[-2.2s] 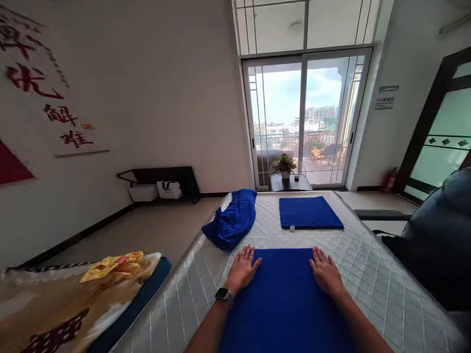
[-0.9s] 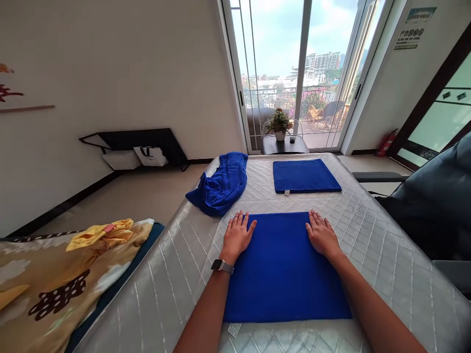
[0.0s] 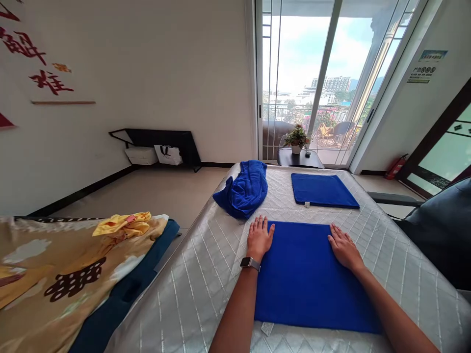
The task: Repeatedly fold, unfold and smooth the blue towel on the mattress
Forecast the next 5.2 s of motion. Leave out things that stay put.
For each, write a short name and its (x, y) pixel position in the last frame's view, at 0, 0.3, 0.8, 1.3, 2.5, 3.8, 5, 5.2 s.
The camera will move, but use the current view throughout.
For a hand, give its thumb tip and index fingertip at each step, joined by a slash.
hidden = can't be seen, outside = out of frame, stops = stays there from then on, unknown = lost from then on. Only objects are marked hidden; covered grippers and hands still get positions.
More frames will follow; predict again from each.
left hand: (273, 226)/(266, 217) (271, 223)/(264, 216) (284, 225)/(283, 217) (336, 253)/(330, 239) (285, 234)/(274, 221) (277, 232)/(269, 219) (305, 253)/(293, 235) (289, 251)/(279, 234)
right hand: (331, 237)/(330, 226) (330, 237)/(329, 226) (330, 237)/(329, 226) (330, 237)/(330, 225) (329, 237)/(329, 226) (333, 251)/(332, 237) stops

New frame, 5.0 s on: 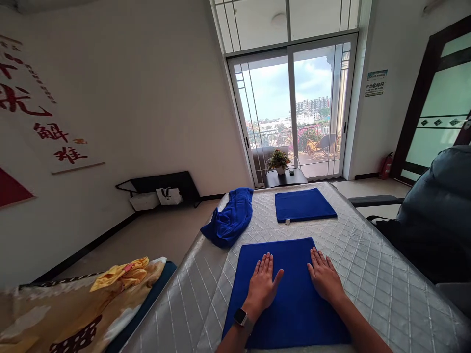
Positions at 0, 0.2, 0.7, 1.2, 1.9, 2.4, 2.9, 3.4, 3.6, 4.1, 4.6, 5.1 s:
left hand: (281, 271)/(273, 256) (267, 273)/(259, 257) (254, 275)/(245, 260) (254, 274)/(246, 260) (322, 298)/(315, 271) (299, 299)/(290, 273) (253, 316)/(245, 287) (254, 317)/(246, 289) (252, 316)/(244, 289) (336, 331)/(323, 291) (280, 325)/(271, 293) (251, 327)/(239, 299)
right hand: (310, 265)/(311, 250) (310, 266)/(311, 251) (311, 267)/(311, 252) (315, 287)/(316, 268) (319, 294)/(317, 274) (318, 294)/(318, 273) (319, 294)/(318, 274) (325, 318)/(323, 294) (327, 319)/(324, 295) (325, 321)/(320, 298) (324, 323)/(322, 300) (329, 323)/(324, 300)

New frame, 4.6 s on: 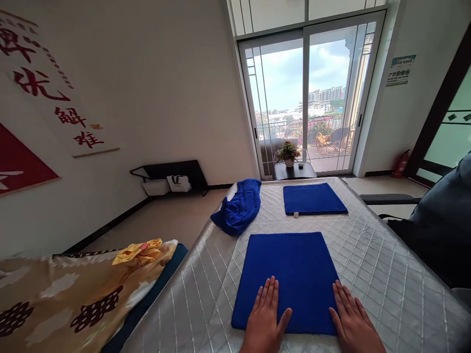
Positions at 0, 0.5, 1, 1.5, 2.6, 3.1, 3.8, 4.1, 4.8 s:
left hand: (287, 311)/(278, 281) (259, 309)/(248, 284) (260, 311)/(247, 286) (259, 310)/(246, 286) (318, 275)/(309, 253) (272, 272)/(264, 252) (260, 269)/(252, 253) (259, 268)/(250, 253) (288, 262)/(280, 244)
right hand: (330, 313)/(328, 291) (335, 314)/(330, 291) (337, 308)/(335, 286) (321, 267)/(319, 252) (320, 272)/(320, 256) (321, 273)/(321, 256) (320, 265)/(321, 250) (314, 245)/(316, 233) (314, 243)/(316, 232)

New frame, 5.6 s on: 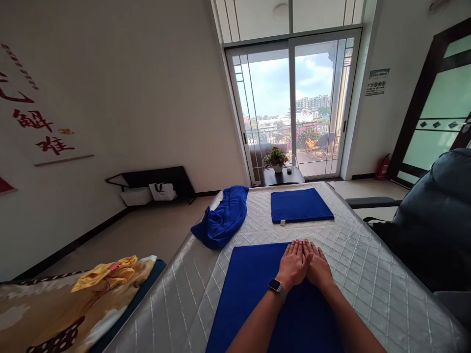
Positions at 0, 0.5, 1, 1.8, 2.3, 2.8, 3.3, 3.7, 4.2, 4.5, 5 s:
left hand: (310, 254)/(302, 242) (290, 258)/(282, 244) (251, 260)/(244, 247) (247, 261)/(240, 248) (248, 261)/(241, 248) (248, 260)/(241, 247) (276, 262)/(269, 246) (308, 268)/(302, 251) (253, 268)/(246, 253) (245, 271)/(239, 255) (245, 271)/(237, 256)

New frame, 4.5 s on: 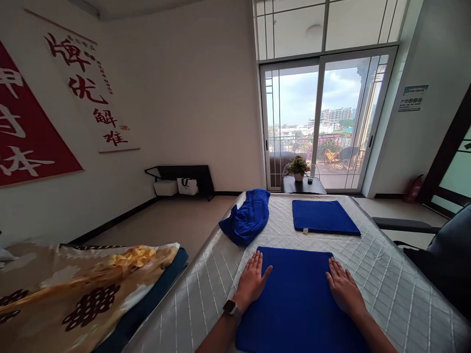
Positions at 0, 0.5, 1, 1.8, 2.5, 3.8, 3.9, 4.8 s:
left hand: (270, 268)/(263, 253) (271, 268)/(262, 254) (271, 267)/(263, 253) (342, 304)/(333, 278) (271, 298)/(262, 275) (321, 324)/(313, 289) (343, 330)/(334, 294) (269, 319)/(261, 289)
right hand: (329, 276)/(328, 261) (330, 276)/(330, 262) (332, 294)/(333, 276) (336, 300)/(327, 282) (335, 296)/(333, 277) (340, 318)/(338, 296) (340, 320)/(336, 298) (342, 323)/(337, 300)

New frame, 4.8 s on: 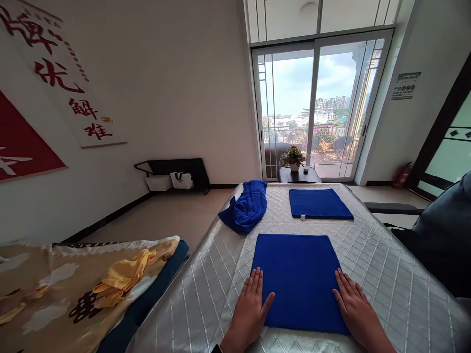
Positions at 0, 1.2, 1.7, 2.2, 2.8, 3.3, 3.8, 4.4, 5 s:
left hand: (271, 295)/(262, 271) (327, 314)/(318, 280) (274, 314)/(264, 285) (271, 308)/(257, 283) (267, 304)/(254, 281) (333, 281)/(323, 261) (279, 269)/(269, 253) (272, 269)/(263, 252) (272, 269)/(264, 252)
right hand: (336, 294)/(331, 276) (338, 311)/(335, 290) (341, 313)/(336, 291) (342, 314)/(338, 292) (330, 275)/(329, 259) (331, 277)/(328, 261) (331, 277)/(329, 261) (325, 258)/(326, 245) (323, 249)/(323, 237)

